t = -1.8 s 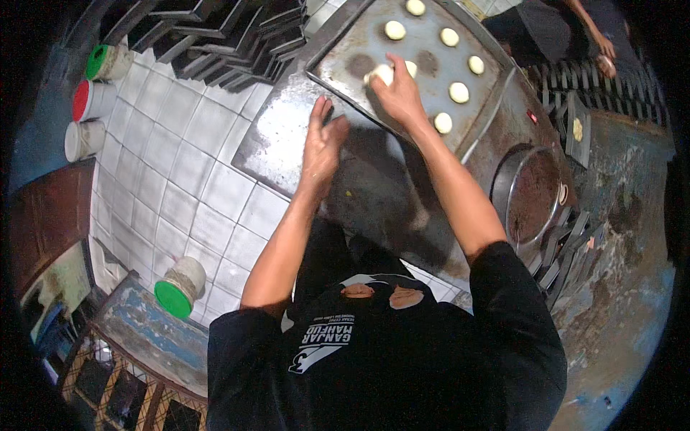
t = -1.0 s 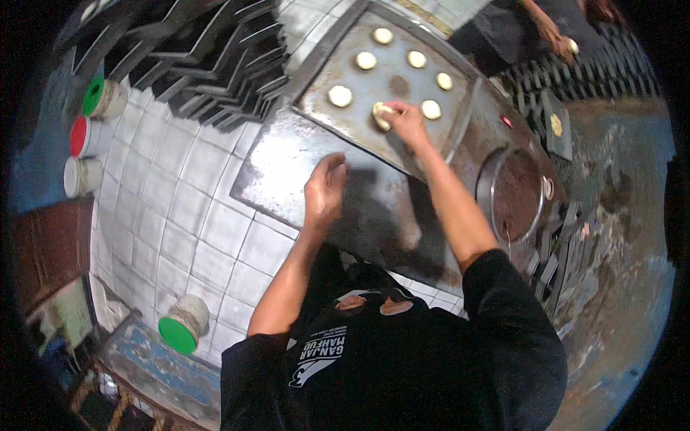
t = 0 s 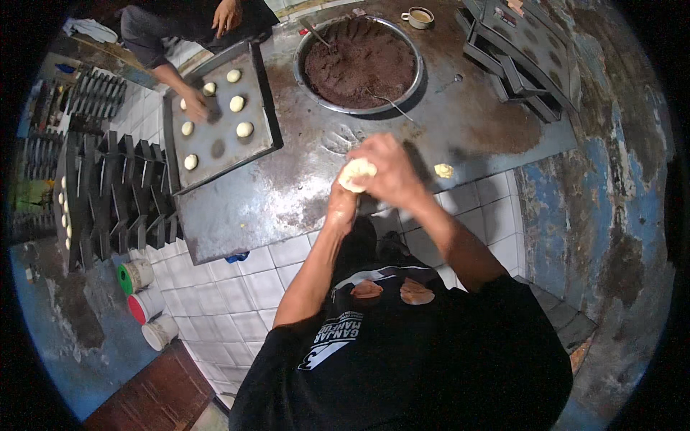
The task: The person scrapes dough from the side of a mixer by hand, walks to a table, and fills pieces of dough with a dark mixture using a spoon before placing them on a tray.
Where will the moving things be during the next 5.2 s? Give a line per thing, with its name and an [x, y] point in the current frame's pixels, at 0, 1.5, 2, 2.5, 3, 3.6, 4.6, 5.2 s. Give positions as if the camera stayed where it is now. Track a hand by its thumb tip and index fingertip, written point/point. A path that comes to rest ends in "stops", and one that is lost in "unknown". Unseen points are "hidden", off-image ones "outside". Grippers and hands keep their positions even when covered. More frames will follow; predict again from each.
pale dough ball: [357, 173] [325, 78] [416, 182] [353, 234] [193, 206] hidden [66, 199] [66, 199]
worn metal baking tray: [219, 116] [219, 116] [219, 116] [219, 116] [219, 116] [219, 116] [203, 193] [65, 224]
metal spoon: [397, 108] [381, 104] [400, 105] [400, 105] [400, 105] hidden hidden hidden
left hand: [362, 174]/[361, 162] [349, 110]/[338, 84] [410, 151]/[403, 141] [364, 199]/[357, 174] [221, 175]/[232, 160] [177, 213]/[171, 211] [193, 290]/[182, 272] [90, 289]/[85, 277]
right hand: [363, 166]/[362, 151] [387, 108]/[387, 95] [414, 158]/[414, 138] [365, 206]/[359, 193] [228, 176]/[227, 183] [220, 152]/[213, 139] [325, 185]/[326, 155] [107, 116]/[110, 115]

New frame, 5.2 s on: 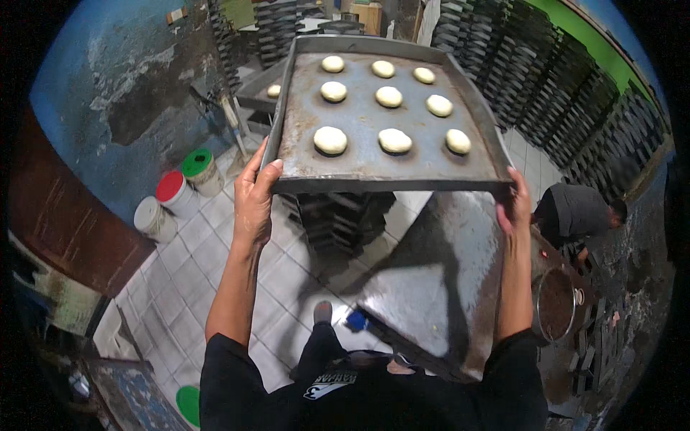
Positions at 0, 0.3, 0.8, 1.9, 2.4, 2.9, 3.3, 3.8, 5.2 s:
worn metal baking tray: [388, 110] [334, 68] [345, 63] stops
stack of metal baking trays: [575, 250] [575, 250] [575, 250] [575, 250] [575, 250] [490, 248] [459, 251] [482, 230] [482, 230]
pale dough ball: hidden hidden hidden hidden hidden hidden [508, 242] [504, 220] [512, 387]
left hand: [277, 166]/[272, 145] [270, 100]/[266, 92] [290, 224]/[291, 219] [362, 322]/[362, 309] [399, 228]/[387, 221] [402, 238]/[400, 223] [372, 246]/[368, 237] [466, 224]/[470, 210] [514, 396]/[518, 388]
right hand: [509, 169]/[501, 165] [436, 87]/[434, 92] [377, 256]/[382, 257] [390, 406]/[392, 402] [490, 332]/[481, 328] [499, 309]/[491, 307] [515, 308]/[508, 309] [521, 213]/[522, 219] [516, 392]/[522, 386]

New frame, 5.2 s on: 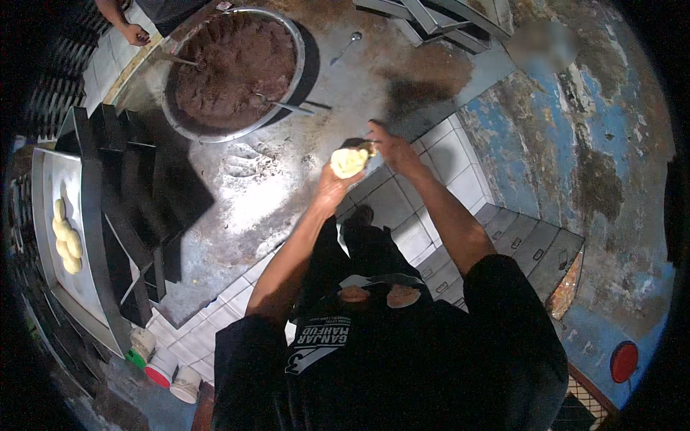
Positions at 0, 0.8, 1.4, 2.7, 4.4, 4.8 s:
pale dough ball: [348, 162] [402, 118] [299, 197] [220, 92] [291, 261] [113, 318]
left hand: [363, 174]/[357, 155] [408, 114]/[408, 111] [308, 183]/[297, 171] [224, 99]/[203, 92] [252, 289]/[251, 209] [116, 329]/[95, 309]
right hand: [374, 143]/[373, 126] [419, 127]/[416, 98] [308, 190]/[304, 177] [253, 113]/[242, 104] [296, 283]/[275, 237] [107, 303]/[107, 293]

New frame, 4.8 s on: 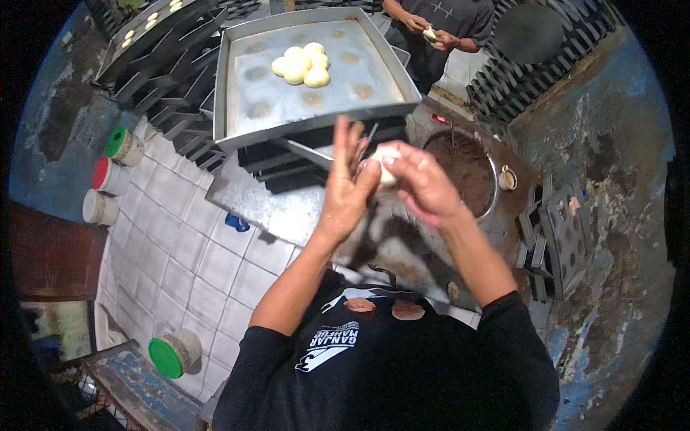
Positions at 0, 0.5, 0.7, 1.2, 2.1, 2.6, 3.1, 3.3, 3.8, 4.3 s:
pale dough ball: [386, 164] [365, 86] stops
pale dough ball: [316, 78] [316, 78] [316, 78] [316, 78] [447, 275] [421, 228] [399, 196] [410, 193] [432, 193] [470, 246]
metal spoon: [467, 229] [467, 229] [467, 229] [467, 229] [467, 229] [467, 217] [449, 209] [441, 206] [467, 221] [464, 230]
left hand: [376, 165]/[348, 126] [259, 156]/[253, 136] [263, 141]/[255, 119] [289, 109]/[287, 94] [435, 253]/[431, 248] [433, 244]/[427, 211] [413, 202]/[406, 180] [424, 198]/[418, 181] [441, 207]/[442, 190] [488, 265]/[482, 252]
right hand: [393, 158]/[381, 150] [362, 81]/[366, 70] [354, 83]/[358, 68] [337, 74]/[347, 79] [454, 277]/[454, 265] [473, 230]/[474, 224] [441, 218]/[441, 221] [453, 210]/[446, 210] [470, 236]/[474, 226] [494, 266]/[498, 253]

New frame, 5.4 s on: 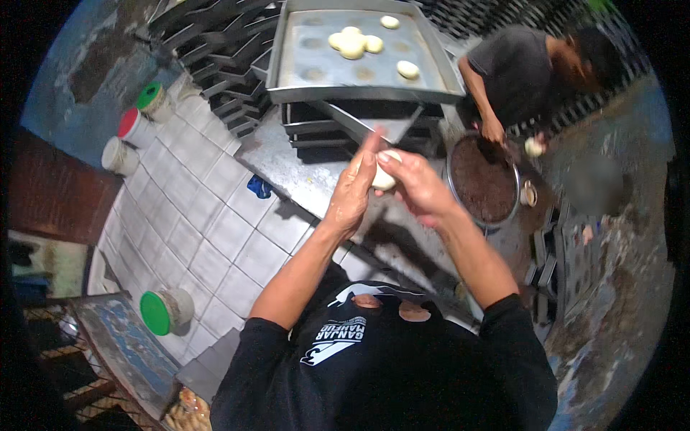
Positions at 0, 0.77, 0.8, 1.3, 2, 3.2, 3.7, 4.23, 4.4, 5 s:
pale dough ball: [385, 170] [315, 65] stops
pale dough ball: [372, 44] [372, 44] [372, 44] [461, 65] [460, 277] [449, 183] [470, 190] [493, 263] [485, 277] [438, 297]
metal spoon: [482, 229] [482, 229] [482, 229] [482, 229] [482, 229] [472, 192] [495, 218] [496, 237] stops
left hand: [373, 152]/[376, 135] [267, 65]/[268, 47] [282, 59]/[284, 39] [411, 62]/[407, 56] [445, 252]/[440, 244] [457, 189]/[453, 174] [471, 204]/[472, 185] [499, 281]/[502, 257] [487, 287]/[487, 262] [449, 300]/[452, 259]
right hand: [383, 158]/[371, 164] [338, 28]/[336, 34] [354, 21]/[353, 26] [460, 71]/[463, 70] [463, 272]/[462, 265] [477, 202]/[471, 203] [491, 224]/[499, 217] [508, 266]/[516, 250] [492, 289]/[509, 271] [453, 295]/[448, 287]

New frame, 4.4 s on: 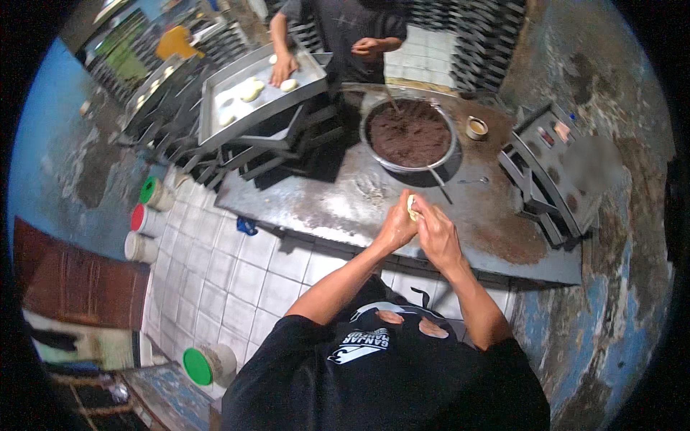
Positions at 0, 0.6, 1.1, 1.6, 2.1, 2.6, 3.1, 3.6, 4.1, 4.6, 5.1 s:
pale dough ball: [413, 207] [358, 238] [281, 190] [221, 94] [225, 101] stops
pale dough ball: [249, 96] [249, 96] [249, 96] [249, 96] [249, 96] [254, 61] [351, 180] [364, 209] [347, 151] [359, 133] [381, 137]
metal spoon: [437, 178] [437, 178] [437, 178] [437, 178] [437, 178] [437, 178] [437, 178] [437, 178] [394, 138] [382, 129] [412, 158]
left hand: [430, 218]/[417, 195] [373, 239]/[356, 201] [277, 178]/[298, 165] [191, 154]/[187, 146] [183, 165]/[180, 156] [260, 102]/[261, 94] [345, 158]/[350, 176] [374, 216]/[378, 207] [355, 156]/[352, 145] [369, 138]/[361, 128] [385, 155]/[387, 135]
right hand: [424, 214]/[430, 187] [367, 230]/[361, 225] [290, 180]/[288, 179] [216, 99]/[222, 97] [219, 89]/[228, 89] [273, 62]/[279, 58] [352, 182]/[359, 174] [379, 199]/[379, 196] [396, 147]/[399, 151] [385, 138]/[383, 139] [414, 166]/[422, 154]

